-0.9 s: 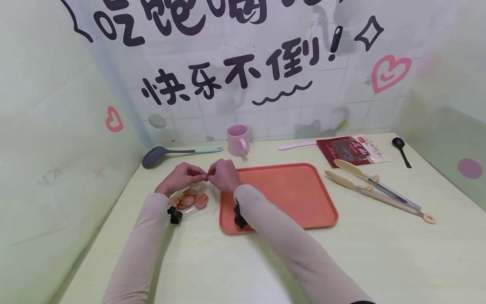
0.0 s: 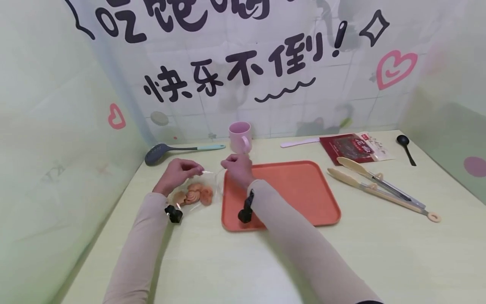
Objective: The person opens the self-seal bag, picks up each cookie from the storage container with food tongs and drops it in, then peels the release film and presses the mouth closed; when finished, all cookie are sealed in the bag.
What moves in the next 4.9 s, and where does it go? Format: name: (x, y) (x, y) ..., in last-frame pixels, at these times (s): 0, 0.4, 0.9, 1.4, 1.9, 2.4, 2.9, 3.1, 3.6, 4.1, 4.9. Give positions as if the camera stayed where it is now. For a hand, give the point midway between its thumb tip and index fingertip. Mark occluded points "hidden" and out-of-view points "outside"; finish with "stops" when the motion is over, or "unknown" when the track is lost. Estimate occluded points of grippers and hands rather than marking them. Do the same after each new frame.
clear self-seal bag with cookies: (196, 193) (197, 188) (198, 186) (199, 187) (199, 186) (200, 186) (204, 177) (208, 177) (222, 173) (247, 167) (251, 174)
thin clear release film strip: (217, 171) (238, 166) (303, 146) (370, 162) (361, 190) (366, 208) stops
left hand: (202, 169) (186, 160) (187, 154) (187, 155) (188, 155) (190, 155) (197, 146) (200, 142) (200, 136) (214, 145) (232, 150)
right hand: (223, 166) (254, 158) (315, 135) (377, 154) (360, 179) (340, 179) (272, 182) (246, 183) (244, 163) (263, 141) (284, 164)

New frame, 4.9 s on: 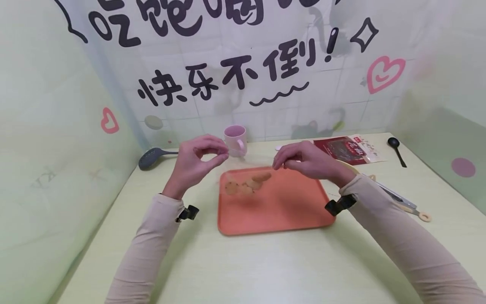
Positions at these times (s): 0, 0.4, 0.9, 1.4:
clear self-seal bag with cookies: (247, 177) (223, 182) (213, 179) (208, 184)
left hand: (228, 153) (226, 150) (204, 147) (188, 158)
right hand: (279, 166) (238, 165) (237, 167) (236, 176)

